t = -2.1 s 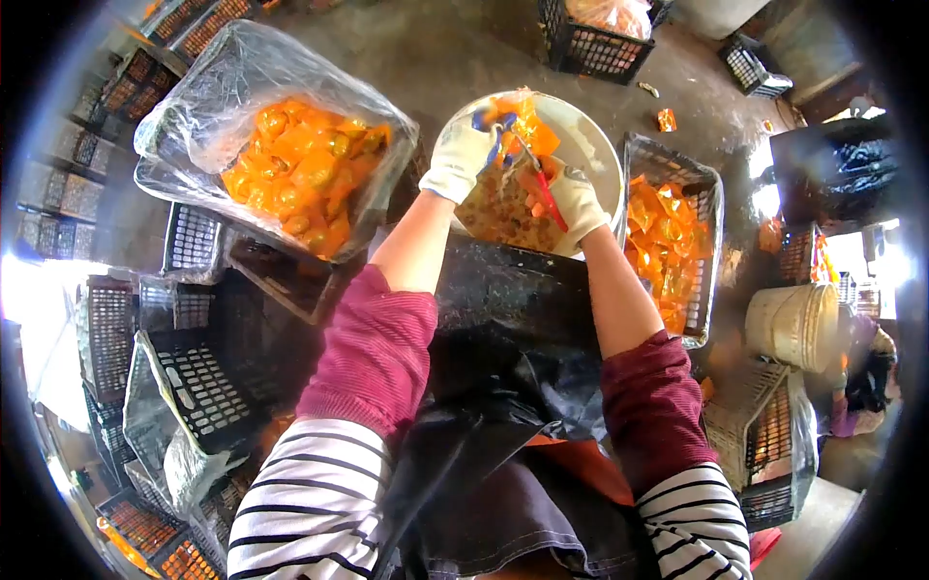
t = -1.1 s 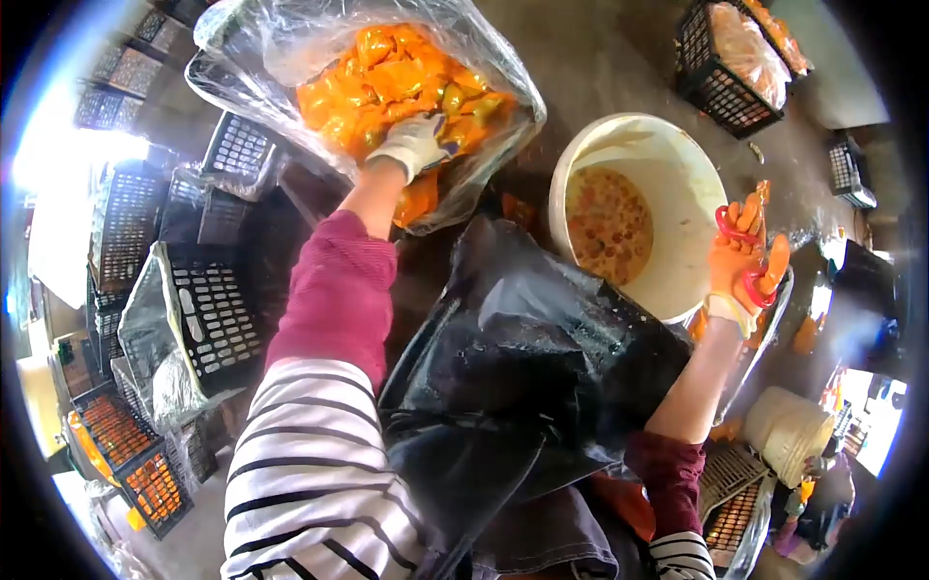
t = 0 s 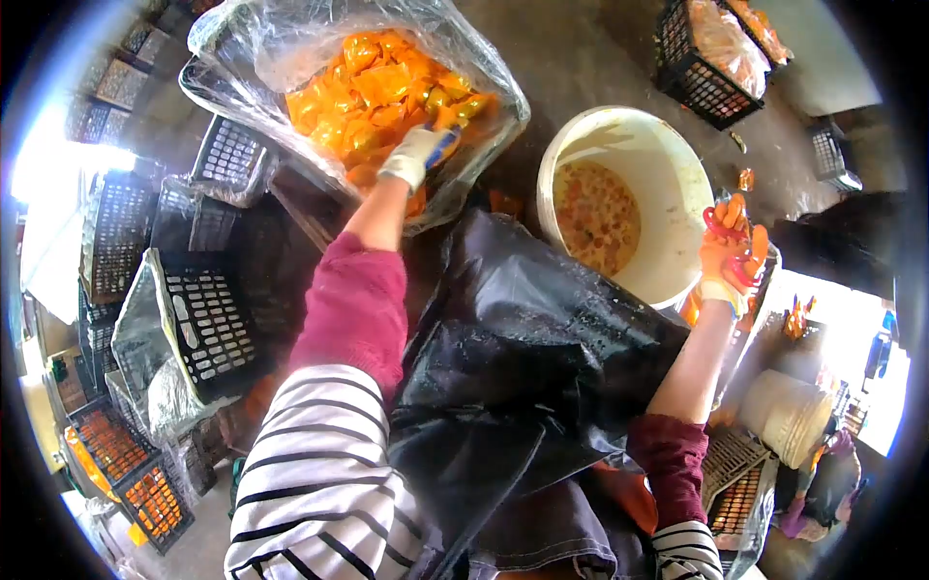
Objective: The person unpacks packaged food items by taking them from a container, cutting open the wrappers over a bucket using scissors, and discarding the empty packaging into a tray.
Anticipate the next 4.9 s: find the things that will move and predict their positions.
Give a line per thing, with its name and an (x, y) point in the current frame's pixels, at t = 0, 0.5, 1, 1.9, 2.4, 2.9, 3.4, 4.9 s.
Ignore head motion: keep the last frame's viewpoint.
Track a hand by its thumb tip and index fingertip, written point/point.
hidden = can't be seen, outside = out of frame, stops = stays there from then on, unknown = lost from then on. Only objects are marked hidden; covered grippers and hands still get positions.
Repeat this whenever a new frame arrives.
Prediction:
red-handled scissors: (733, 244) (705, 229) (661, 238) (658, 222) (652, 223) (661, 226) (658, 226) (656, 207)
orange food packet: (453, 119) (495, 92) (620, 166) (650, 146) (646, 165) (657, 162) (650, 157) (665, 145)
left hand: (453, 124)/(443, 121) (491, 68)/(502, 76) (618, 121)/(630, 135) (640, 171)/(639, 156) (623, 187)/(617, 187) (643, 141)/(649, 140) (633, 151)/(626, 138) (655, 149)/(651, 134)
right hand: (760, 235)/(743, 205) (703, 212)/(682, 196) (646, 238)/(647, 222) (648, 220)/(641, 211) (644, 222)/(639, 217) (652, 217)/(636, 213) (645, 219)/(634, 220) (652, 214)/(651, 190)

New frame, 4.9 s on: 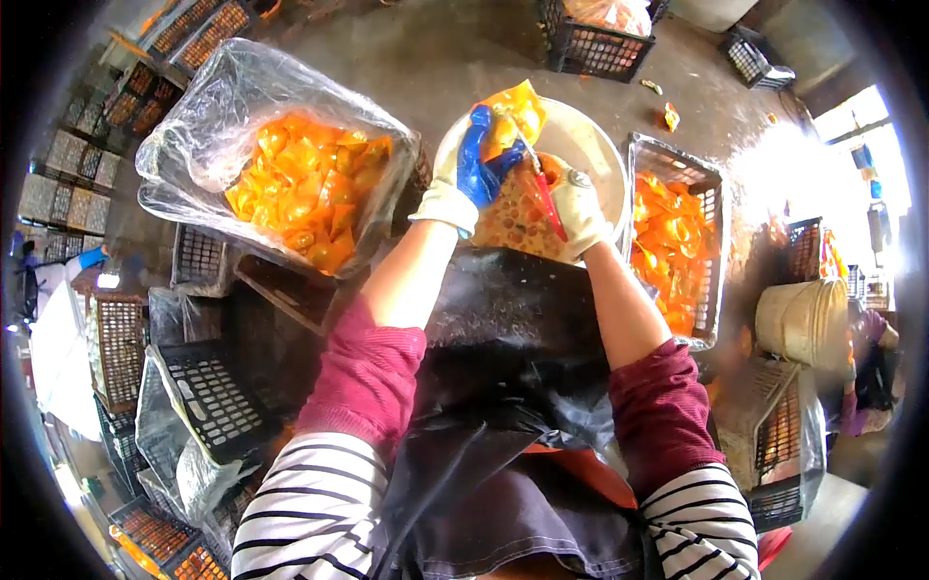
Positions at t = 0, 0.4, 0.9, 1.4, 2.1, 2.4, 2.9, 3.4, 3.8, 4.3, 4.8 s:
red-handled scissors: (539, 174) (537, 171) (541, 166) (632, 171) (635, 187) (621, 166) (569, 156) (550, 151) (555, 149) (566, 173) (570, 211)
orange food packet: hidden hidden hidden hidden hidden hidden hidden hidden (370, 174) (275, 169) (442, 132)
left hand: (501, 124)/(502, 113) (495, 117)/(499, 121) (499, 125)/(496, 118) (422, 166)/(428, 166) (396, 155)/(402, 152) (329, 180)/(317, 179) (373, 202)/(357, 198) (386, 179)/(370, 164) (371, 183)/(365, 177) (255, 161)/(267, 153) (425, 112)/(442, 110)
right hand: (536, 181)/(529, 161) (533, 179)/(527, 156) (537, 165)/(533, 152) (657, 157)/(626, 136) (661, 160)/(635, 147) (644, 137)/(611, 124) (587, 129)/(569, 108) (577, 165)/(556, 105) (558, 182)/(545, 114) (560, 152)/(539, 154) (548, 183)/(539, 174)

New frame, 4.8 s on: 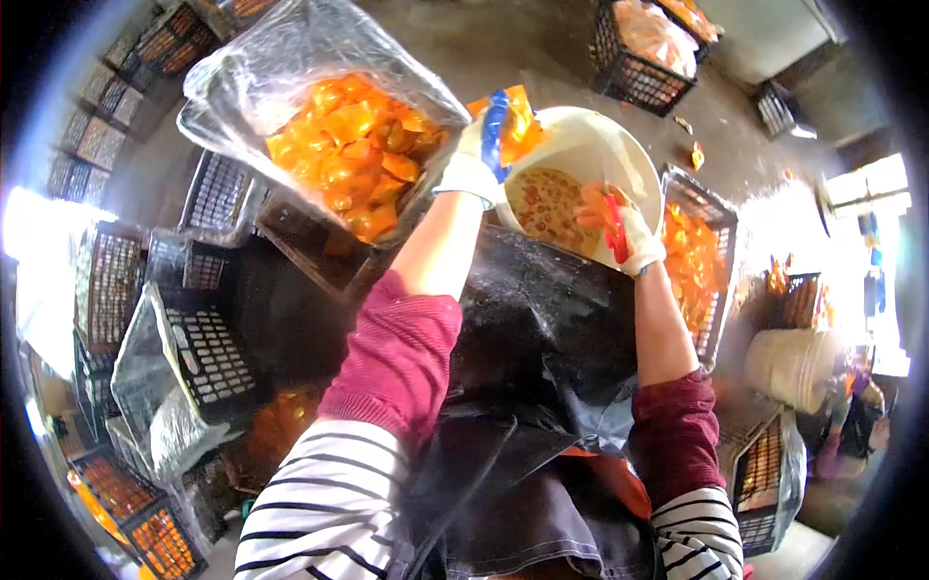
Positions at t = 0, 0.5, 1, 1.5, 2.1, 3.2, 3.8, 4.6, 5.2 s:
red-handled scissors: (614, 220) (578, 203) (580, 199) (580, 195) (578, 196) (578, 189) (587, 189) (661, 203) (636, 194)
orange food packet: (514, 123) (543, 126) (550, 141) (556, 139) (558, 146) (563, 151) (565, 146) hidden hidden
left hand: (505, 101)/(516, 104) (510, 96)/(531, 104) (521, 98)/(553, 110) (563, 129)/(569, 135) (563, 153)/(553, 141) (563, 147)/(554, 133) (557, 168)/(552, 150) (415, 147)/(402, 128) (407, 172)/(404, 164)
right hand: (600, 191)/(590, 181) (562, 199)/(556, 197) (567, 200)/(563, 194) (565, 189)/(560, 187) (562, 195)/(563, 190) (566, 188)/(563, 183) (583, 192)/(585, 175) (685, 179)/(655, 164) (654, 165)/(626, 158)

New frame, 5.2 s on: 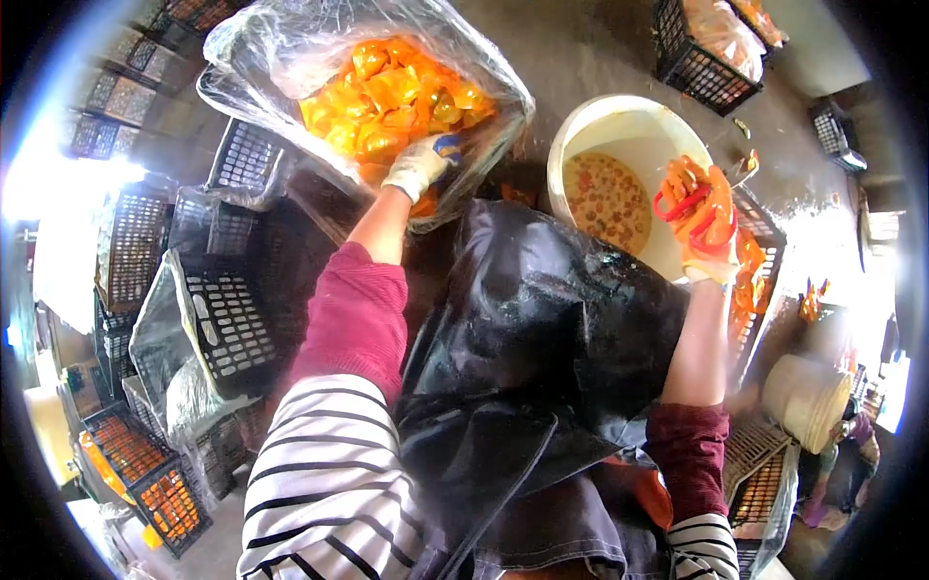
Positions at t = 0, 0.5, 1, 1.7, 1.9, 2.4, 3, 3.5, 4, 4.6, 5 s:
red-handled scissors: (700, 206) (692, 217) (637, 203) (649, 203) (653, 199) (653, 198) (648, 203) (655, 197) (652, 196) (650, 201) (657, 203)
orange food packet: hidden (518, 90) (604, 124) (632, 121) (635, 123) (646, 133) (636, 150) (648, 142) (649, 148) (643, 150) (650, 148)
left hand: (452, 144)/(449, 134) (498, 69)/(502, 54) (588, 91)/(596, 83) (612, 128)/(601, 128) (606, 129)/(599, 126) (625, 138)/(630, 131) (600, 137)/(597, 122) (629, 116)/(616, 123) (619, 127)/(608, 119) (635, 123)/(631, 128) (639, 123)/(634, 124)
right hand: (722, 179)/(694, 164) (695, 186)/(669, 176) (624, 196)/(620, 188) (628, 194)/(632, 179) (633, 192)/(631, 181) (638, 188)/(636, 183) (634, 200)/(631, 194) (637, 189)/(638, 177) (637, 192)/(644, 185) (638, 196)/(631, 193) (645, 199)/(640, 190)

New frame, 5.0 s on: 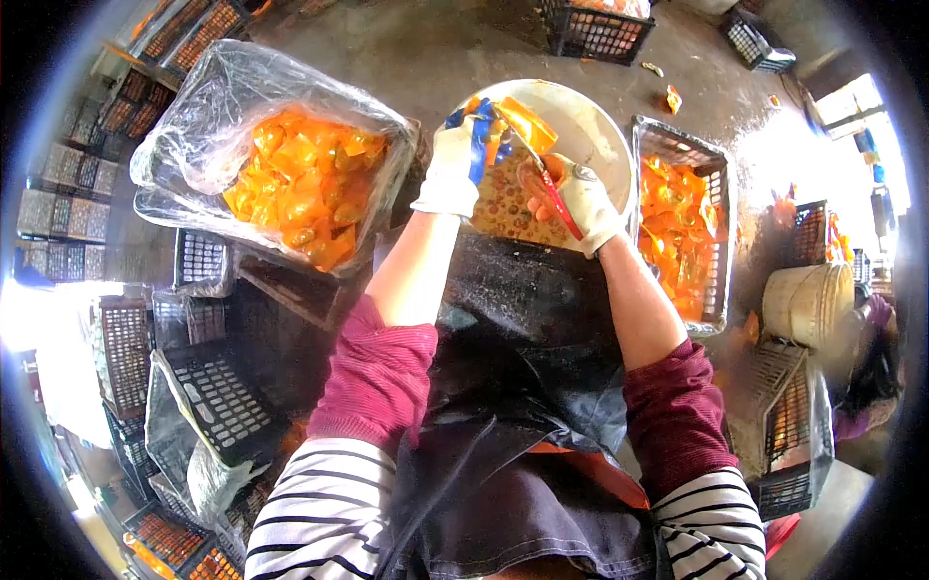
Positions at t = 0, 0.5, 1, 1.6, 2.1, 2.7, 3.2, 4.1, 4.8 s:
red-handled scissors: (546, 177) (571, 168) (629, 179) (579, 136) (590, 173) (589, 166) (597, 168) (575, 146) (562, 148)
orange food packet: (515, 128) (531, 97) hidden hidden hidden hidden hidden hidden hidden
clear plastic crate liner: (271, 152) (271, 152) (271, 152) (278, 168) (274, 158) (271, 152) (237, 164) (280, 164) (267, 160)
left hand: (492, 110)/(495, 112) (476, 101)/(493, 105) (264, 172)/(274, 168) (298, 138)/(276, 122) (354, 199)/(335, 174) (266, 136)/(279, 136) (114, 105)/(121, 101) (138, 193)/(130, 168) (315, 120)/(293, 108)
right hand: (528, 178)/(526, 171) (563, 152)/(551, 148) (653, 145)/(621, 134) (592, 137)/(585, 113) (608, 137)/(584, 127) (602, 138)/(575, 131) (599, 150)/(574, 138) (572, 134)/(557, 130) (555, 130)/(545, 133)

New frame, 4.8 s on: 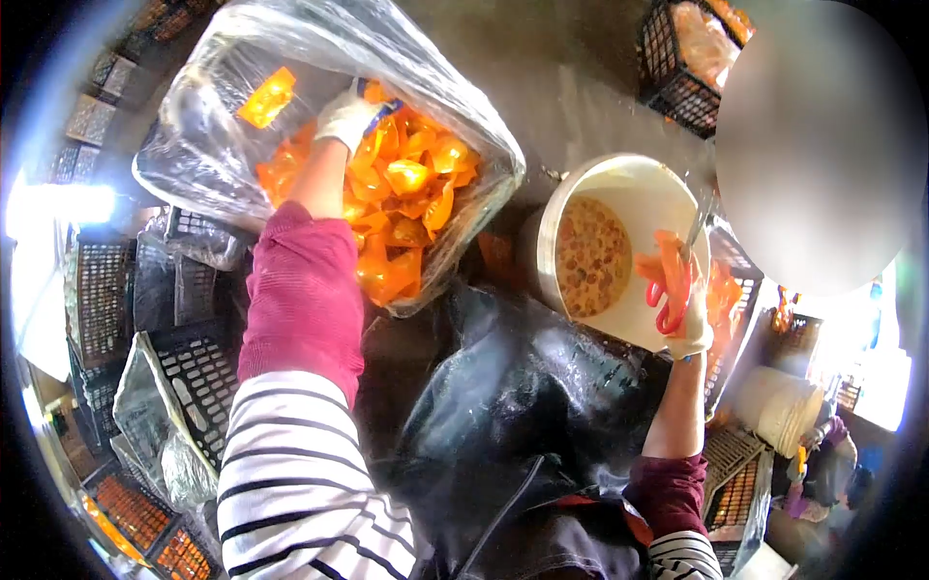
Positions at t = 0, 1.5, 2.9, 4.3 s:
red-handled scissors: (679, 268) (640, 276) (659, 298) (635, 271)
left hand: (397, 100)/(369, 73) (396, 214)/(358, 180) (609, 168)/(613, 166) (610, 236)/(602, 232)
right hand: (684, 254)/(664, 240) (645, 259)/(632, 267) (652, 281)/(643, 262) (636, 279)/(631, 265)

